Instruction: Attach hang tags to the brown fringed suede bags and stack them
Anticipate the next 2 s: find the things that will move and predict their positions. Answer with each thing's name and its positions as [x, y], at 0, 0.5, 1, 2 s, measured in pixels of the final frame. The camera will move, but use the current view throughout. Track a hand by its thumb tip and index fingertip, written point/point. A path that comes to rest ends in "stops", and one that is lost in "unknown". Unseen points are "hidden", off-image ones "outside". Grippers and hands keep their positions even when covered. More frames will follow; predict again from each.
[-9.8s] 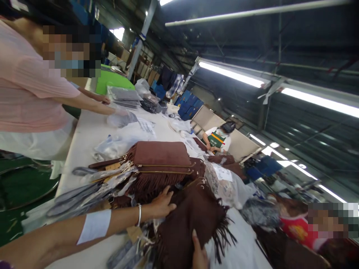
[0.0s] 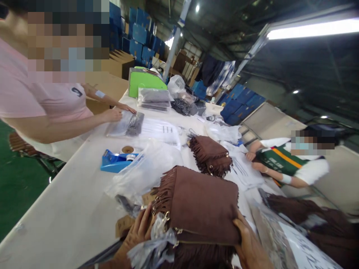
stack of brown fringed suede bags: [202, 212] [221, 201] [228, 193] [230, 190]
left hand: [153, 232]/[157, 210] [180, 213]/[192, 200] [195, 202]/[201, 194] [200, 197]/[206, 187]
right hand: [238, 236]/[233, 220] [254, 215]/[247, 201] [258, 204]/[253, 193] [256, 197]/[255, 184]

